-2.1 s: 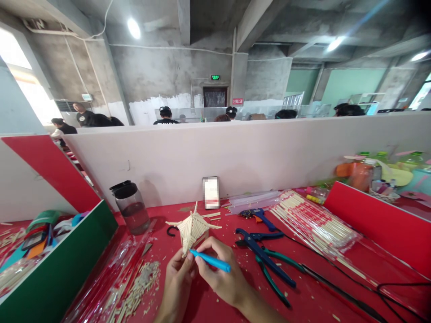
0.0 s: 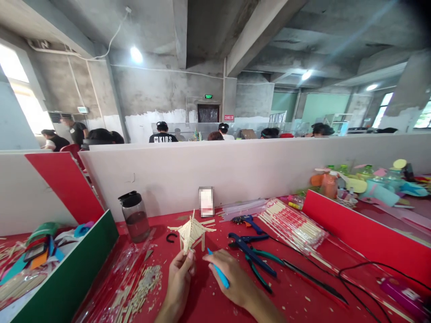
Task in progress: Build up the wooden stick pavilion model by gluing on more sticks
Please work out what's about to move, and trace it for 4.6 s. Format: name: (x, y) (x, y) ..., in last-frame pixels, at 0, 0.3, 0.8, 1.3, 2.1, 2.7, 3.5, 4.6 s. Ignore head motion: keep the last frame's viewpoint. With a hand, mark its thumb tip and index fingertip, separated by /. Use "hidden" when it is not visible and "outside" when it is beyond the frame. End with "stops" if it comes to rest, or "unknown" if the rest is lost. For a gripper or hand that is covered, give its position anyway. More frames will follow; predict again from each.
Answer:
blue marker pen: (219, 270) (218, 275) (221, 284) (227, 274) (230, 253) (225, 252) (226, 255) (227, 262)
short wooden stick piece: (189, 254) (190, 254) (199, 262) (203, 269) (199, 261) (197, 260) (198, 260) (201, 261)
left hand: (193, 252)/(194, 255) (195, 255)/(193, 257) (203, 264)/(200, 269) (208, 268)/(206, 271) (200, 260)/(201, 267) (198, 256)/(199, 264) (201, 258)/(202, 266) (201, 258)/(202, 267)
right hand: (213, 267)/(202, 262) (224, 283)/(206, 270) (216, 284)/(209, 283) (209, 276)/(213, 274) (221, 255)/(214, 257) (219, 259)/(212, 265) (218, 265)/(210, 269) (223, 267)/(220, 274)

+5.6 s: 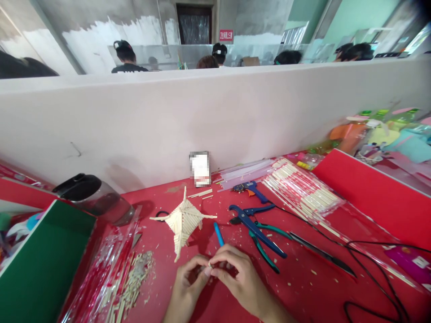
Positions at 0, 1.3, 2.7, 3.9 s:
dark blue cutting pliers: (256, 230) (256, 230) (256, 230) (267, 299)
left hand: (213, 267)/(213, 272) (205, 265)/(209, 268) (211, 268)/(213, 272) (208, 276)/(210, 272)
right hand: (211, 270)/(210, 269) (219, 264)/(215, 265) (220, 269)/(211, 263) (257, 280)/(248, 284)

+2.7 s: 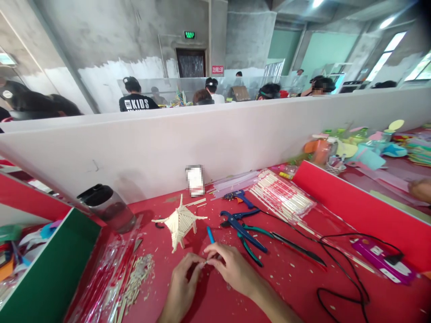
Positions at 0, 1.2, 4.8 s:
dark blue cutting pliers: (242, 231) (246, 278) (221, 285)
left hand: (203, 261)/(206, 267) (200, 262)/(202, 262) (200, 270)/(205, 270)
right hand: (210, 261)/(204, 256) (236, 258)/(232, 268) (218, 292)/(214, 285)

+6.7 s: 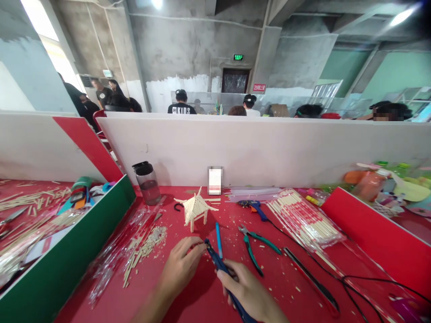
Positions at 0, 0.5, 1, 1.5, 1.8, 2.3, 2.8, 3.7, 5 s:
dark blue cutting pliers: (224, 271) (221, 271) (221, 267) (221, 267) (220, 266) (219, 268) (218, 267) (217, 265) hidden

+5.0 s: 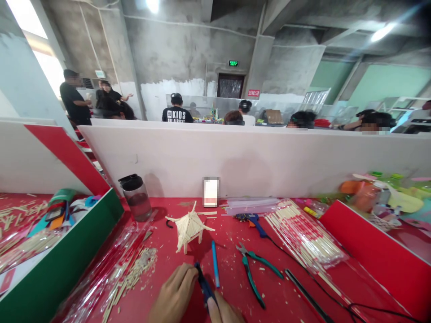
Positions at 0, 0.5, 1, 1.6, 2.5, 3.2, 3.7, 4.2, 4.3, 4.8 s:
dark blue cutting pliers: hidden hidden (206, 286) (252, 246) (251, 251) stops
short wooden stick piece: hidden hidden hidden hidden hidden (194, 262) (191, 264) (186, 247) (184, 247) (181, 244)
left hand: (189, 281)/(201, 276) (187, 280)/(200, 277) (189, 272)/(193, 276) (194, 273)/(193, 279) (193, 267)/(197, 271) (189, 266)/(192, 265) (187, 265)/(189, 270) (163, 249)/(167, 250) (168, 243)/(172, 243) (172, 245)/(179, 245)

